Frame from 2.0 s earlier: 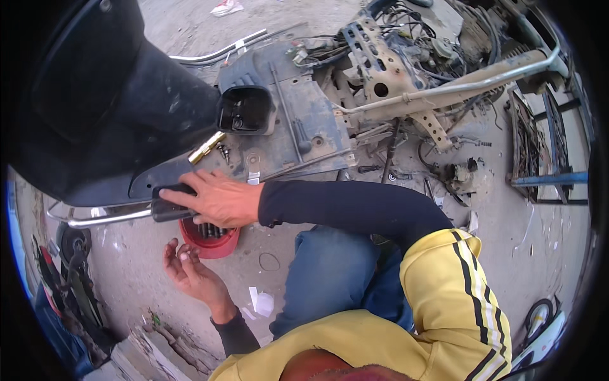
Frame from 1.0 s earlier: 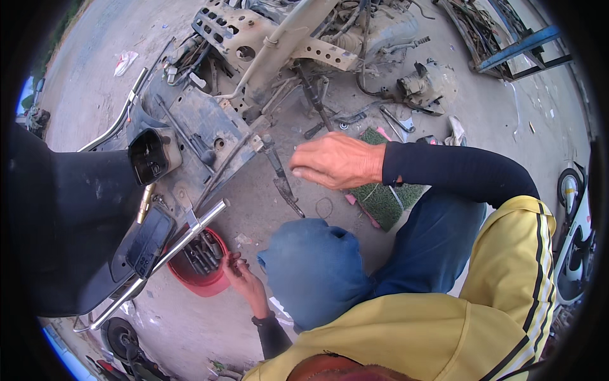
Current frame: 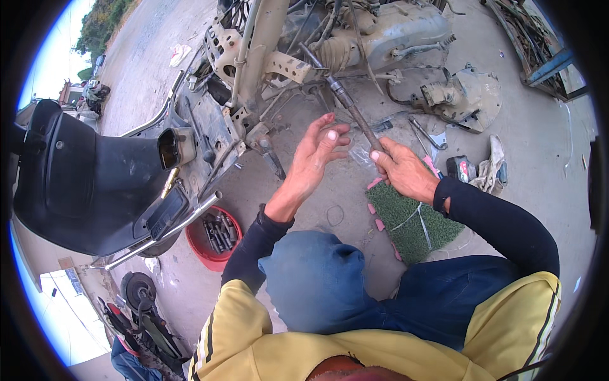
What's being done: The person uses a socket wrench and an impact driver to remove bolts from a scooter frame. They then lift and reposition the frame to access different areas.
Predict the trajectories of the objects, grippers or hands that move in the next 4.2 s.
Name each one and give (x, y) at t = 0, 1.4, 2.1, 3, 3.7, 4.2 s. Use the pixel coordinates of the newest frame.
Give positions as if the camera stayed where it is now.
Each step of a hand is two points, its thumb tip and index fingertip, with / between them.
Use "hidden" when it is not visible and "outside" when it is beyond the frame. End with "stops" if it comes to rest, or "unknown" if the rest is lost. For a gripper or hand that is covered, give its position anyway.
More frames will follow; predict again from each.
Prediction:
long socket extension bar: (354, 112) (300, 140) (306, 138) (310, 140) (310, 134) (314, 139)
left hand: (330, 129)/(337, 119) (273, 94)/(292, 98) (276, 93)/(295, 93) (277, 91)/(294, 95) (276, 90)/(294, 87) (287, 85)/(301, 87)
right hand: (373, 156)/(378, 160) (321, 184)/(313, 161) (323, 163)/(306, 175) (328, 166)/(317, 182) (329, 166)/(325, 172) (328, 157)/(313, 174)

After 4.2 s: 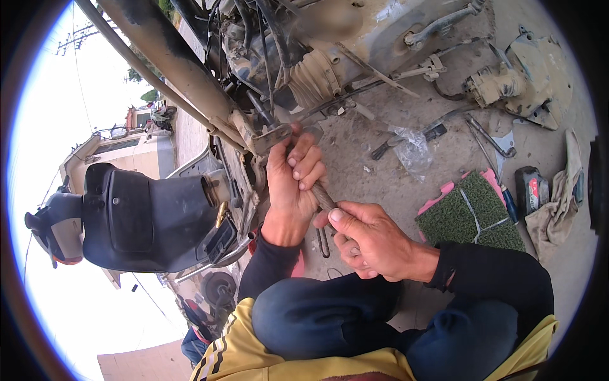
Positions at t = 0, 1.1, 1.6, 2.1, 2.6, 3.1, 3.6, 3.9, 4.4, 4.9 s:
long socket extension bar: (317, 190) (326, 188) (326, 188) (338, 188) (341, 177) (341, 176) (345, 197) (331, 198) (327, 202) (327, 204)
blue-grey cordless impact driver: (535, 190) (535, 190) (559, 194) (557, 220) (447, 312) (422, 303) (433, 302) (408, 298) (414, 296) (412, 293)
dirty beige rag: (558, 205) (570, 228) (561, 262) stops
left hand: (281, 128)/(295, 126) (293, 126)/(308, 122) (288, 126)/(304, 124) (301, 125)/(313, 127) (298, 114)/(311, 115) (296, 113)/(308, 114) (295, 112)/(308, 118) (275, 125)/(298, 125) (273, 133)/(293, 130) (270, 136)/(296, 130)
right hand: (333, 213)/(321, 230) (551, 249)/(557, 235) (551, 187)/(545, 194) (565, 183)/(563, 173) (442, 288)/(452, 263) (418, 281)/(422, 257) (441, 263)/(426, 249) (409, 283)/(407, 264) (413, 278)/(410, 266) (416, 273)/(409, 259)

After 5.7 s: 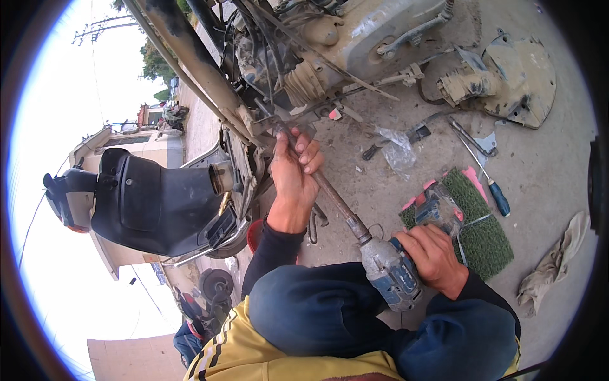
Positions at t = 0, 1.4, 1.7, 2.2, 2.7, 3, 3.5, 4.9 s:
long socket extension bar: (324, 183) (315, 192) (317, 191) (319, 189) (334, 189) (401, 185) (527, 167) (500, 125)
blue-grey cordless impact driver: (400, 265) (387, 275) (385, 277) (386, 271) (412, 276) (505, 273) (569, 280) (585, 180)
dirty beige rag: (552, 264) (552, 264) (552, 264) (552, 264) (552, 264) (552, 264) (552, 264) (536, 253)
left hand: (281, 131)/(297, 132) (275, 133)/(291, 133) (276, 132)/(293, 133) (275, 131)/(292, 131) (292, 144)/(306, 146) (344, 161)/(364, 163) (451, 188)/(463, 191) (536, 259)/(543, 242)
right hand: (406, 252)/(399, 235) (393, 262)/(384, 246) (388, 267)/(383, 254) (393, 260)/(384, 245) (417, 266)/(408, 247) (485, 272)/(488, 249) (568, 272)/(563, 250) (566, 258)/(570, 212)

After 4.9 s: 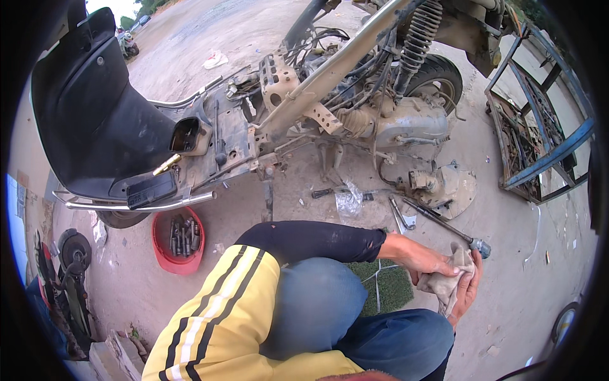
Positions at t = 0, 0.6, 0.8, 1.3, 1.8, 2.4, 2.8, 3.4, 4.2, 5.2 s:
dirty beige rag: (447, 278) (458, 253) (442, 245) (479, 252) (466, 268) stops
left hand: (457, 269)/(452, 272) (438, 251)/(453, 231) (435, 246)/(454, 226) (362, 183)/(375, 168) (268, 170)/(269, 152) (250, 169)/(251, 151) (267, 167)/(268, 149) (249, 172)/(252, 151) (200, 160)/(177, 151) (181, 149)/(184, 153)
right hand: (473, 273)/(472, 255) (468, 236)/(457, 227) (463, 230)/(449, 224) (489, 239)/(488, 239) (495, 135)/(499, 114) outside outside outside stops

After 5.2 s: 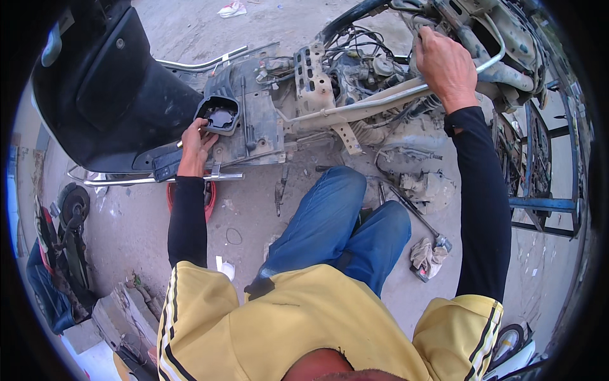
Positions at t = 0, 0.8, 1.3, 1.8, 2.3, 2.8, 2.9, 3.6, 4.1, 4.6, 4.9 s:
square metal valve cover with black interior: (219, 115) (239, 94) (221, 107) (218, 122) stops
left hand: (205, 120)/(207, 123) (222, 108)/(234, 99) (208, 115)/(214, 117) (210, 124)/(199, 113) (302, 102)/(305, 103) (304, 100)/(313, 104) (303, 99)/(312, 103) (296, 101)/(301, 100) (295, 83)/(301, 82) (299, 72)/(315, 80) (294, 73)/(308, 74)
right hand: (422, 39)/(428, 41) (423, 41)/(429, 43) (424, 41)/(432, 43) (421, 41)/(428, 42) (425, 47)/(428, 39) (427, 50)/(428, 40) (428, 51)/(428, 41) (424, 46)/(425, 35) (427, 43)/(433, 48) stops

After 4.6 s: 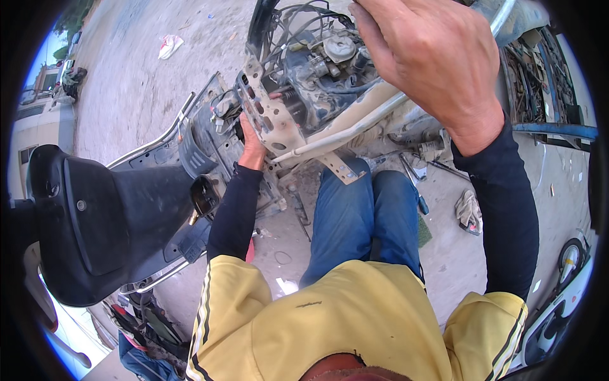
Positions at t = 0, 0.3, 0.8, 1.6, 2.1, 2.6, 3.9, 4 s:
left hand: (251, 99)/(274, 93) (248, 100)/(265, 89) (254, 100)/(266, 88) (277, 116)/(277, 112) (280, 113)/(277, 110) (277, 116)/(276, 110) (213, 201)/(213, 198) (213, 201)/(213, 199)
right hand: (379, 9)/(393, 21) (380, 9)/(391, 19) (378, 6)/(394, 17) (373, 5)/outside (373, 6)/outside (371, 5)/(381, 1) (363, 2)/(379, 1) (364, 3)/(379, 1)

